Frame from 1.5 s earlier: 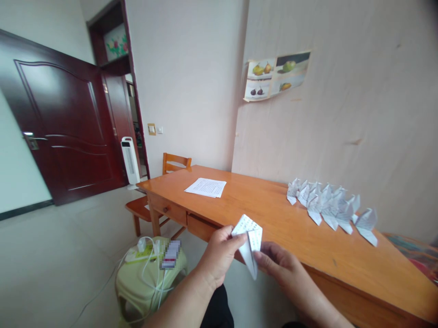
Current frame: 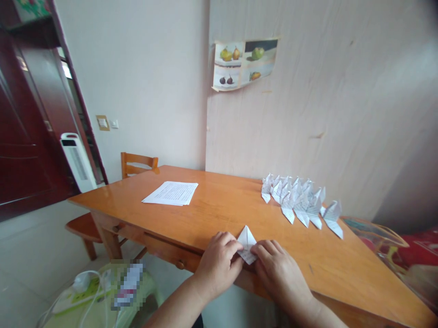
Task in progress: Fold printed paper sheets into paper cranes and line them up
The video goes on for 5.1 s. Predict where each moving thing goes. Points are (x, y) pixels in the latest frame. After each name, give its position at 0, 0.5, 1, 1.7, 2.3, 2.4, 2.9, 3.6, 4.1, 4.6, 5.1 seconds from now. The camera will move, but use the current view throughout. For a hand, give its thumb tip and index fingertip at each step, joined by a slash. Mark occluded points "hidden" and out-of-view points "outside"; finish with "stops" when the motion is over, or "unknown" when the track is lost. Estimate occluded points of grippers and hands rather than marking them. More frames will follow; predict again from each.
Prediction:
left hand: (238, 258)/(244, 255) (239, 259)/(244, 255) (240, 260)/(242, 255) (241, 248)/(240, 251) (241, 246)/(243, 244) (241, 246)/(244, 244) (240, 247)/(252, 245) stops
right hand: (260, 260)/(251, 259) (257, 262)/(252, 261) (258, 263)/(254, 265) (258, 249)/(261, 258) (259, 249)/(262, 254) (259, 249)/(262, 253) (259, 250)/(260, 253) (255, 249)/(261, 254) (254, 250)/(260, 253) (261, 254)/(264, 254) (264, 253)/(255, 254)

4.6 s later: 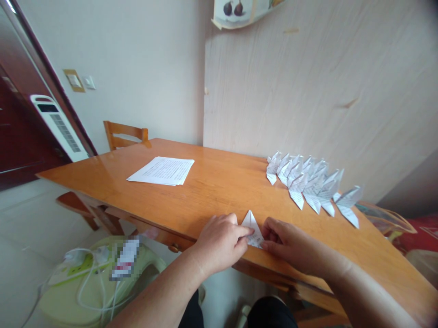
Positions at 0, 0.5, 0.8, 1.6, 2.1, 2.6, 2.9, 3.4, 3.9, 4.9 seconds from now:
left hand: (245, 239)/(254, 233) (245, 237)/(255, 233) (240, 234)/(255, 235) (236, 235)/(254, 234) (236, 235)/(255, 233) (234, 234)/(256, 235) (235, 235)/(255, 233) (236, 234)/(255, 235) (238, 236)/(255, 235) (249, 245)/(253, 233)
right hand: (265, 244)/(268, 244) (270, 247)/(259, 247) (265, 263)/(245, 251) (252, 261)/(241, 255) (249, 264)/(238, 252) (247, 264)/(235, 247) (248, 270)/(234, 243) (244, 270)/(234, 247) (235, 267)/(230, 251) (254, 246)/(263, 245)

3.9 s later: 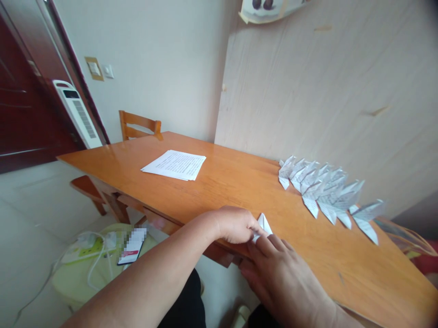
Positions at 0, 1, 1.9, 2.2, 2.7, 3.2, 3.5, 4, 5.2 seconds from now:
left hand: (250, 237)/(267, 238) (261, 248)/(265, 235) (260, 245)/(264, 235) (269, 249)/(264, 235) (259, 246)/(263, 233) (252, 242)/(255, 215) (244, 239)/(252, 212) (238, 235)/(247, 233) (253, 239)/(249, 223)
right hand: (247, 269)/(241, 251) (266, 249)/(276, 249) (270, 249)/(286, 252) (266, 249)/(284, 252) (268, 248)/(281, 249) (270, 247)/(281, 248) (269, 248)/(281, 247) (273, 242)/(282, 244) (267, 251)/(259, 249)

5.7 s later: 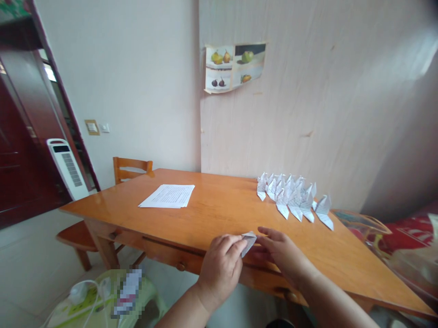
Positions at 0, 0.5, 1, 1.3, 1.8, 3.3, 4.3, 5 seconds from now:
left hand: (236, 254)/(250, 244) (247, 262)/(256, 257) (241, 262)/(246, 258) (241, 257)/(244, 256) (244, 246)/(240, 251) (245, 244)/(240, 247) (254, 273)/(255, 254) (251, 268)/(255, 255)
right hand: (257, 234)/(253, 231) (263, 264)/(256, 264) (258, 265)/(256, 267) (259, 258)/(260, 265) (258, 248)/(261, 256) (256, 245)/(260, 251) (258, 248)/(261, 250) (256, 253)/(268, 252)

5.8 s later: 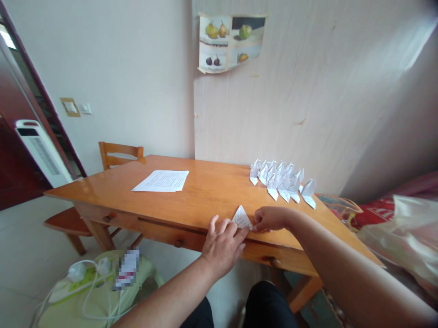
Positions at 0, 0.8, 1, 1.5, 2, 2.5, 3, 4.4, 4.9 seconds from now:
folded printed paper (partly made crane): (242, 219) (241, 219) (241, 220) (241, 219) (243, 229) (250, 259) (253, 282) (251, 277) (255, 279)
left hand: (244, 245)/(249, 230) (235, 244)/(237, 228) (234, 244)/(235, 229) (239, 250)/(237, 222) (235, 239)/(240, 237) (244, 243)/(242, 248) (246, 255)/(242, 265) (236, 251)/(230, 265) (239, 252)/(233, 268)
right hand: (254, 231)/(259, 232) (254, 233)/(261, 231) (253, 231)/(260, 231) (253, 230)/(257, 227) (255, 241)/(251, 227) (259, 245)/(256, 258) (255, 255)/(253, 267) (254, 252)/(250, 265) (252, 258)/(246, 265)

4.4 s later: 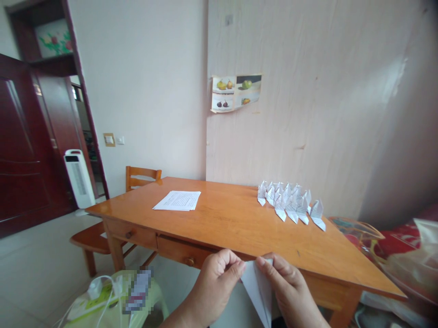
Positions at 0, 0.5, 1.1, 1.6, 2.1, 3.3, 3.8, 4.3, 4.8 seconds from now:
folded printed paper (partly made crane): (259, 286) (263, 288) (263, 286) (260, 286) (261, 290) (251, 273) (249, 275) (248, 271) (251, 241)
left hand: (246, 260)/(241, 275) (248, 261)/(244, 278) (245, 260)/(244, 279) (245, 261)/(241, 278) (246, 263)/(242, 281) (238, 252)/(240, 264) (234, 252)/(239, 258) (235, 249)/(238, 254) (243, 226)/(243, 227)
right hand: (261, 262)/(259, 276) (260, 268)/(255, 276) (262, 266)/(255, 275) (261, 264)/(253, 272) (264, 261)/(257, 276) (258, 264)/(256, 282) (256, 267)/(254, 284) (255, 264)/(257, 285) (268, 248)/(264, 250)

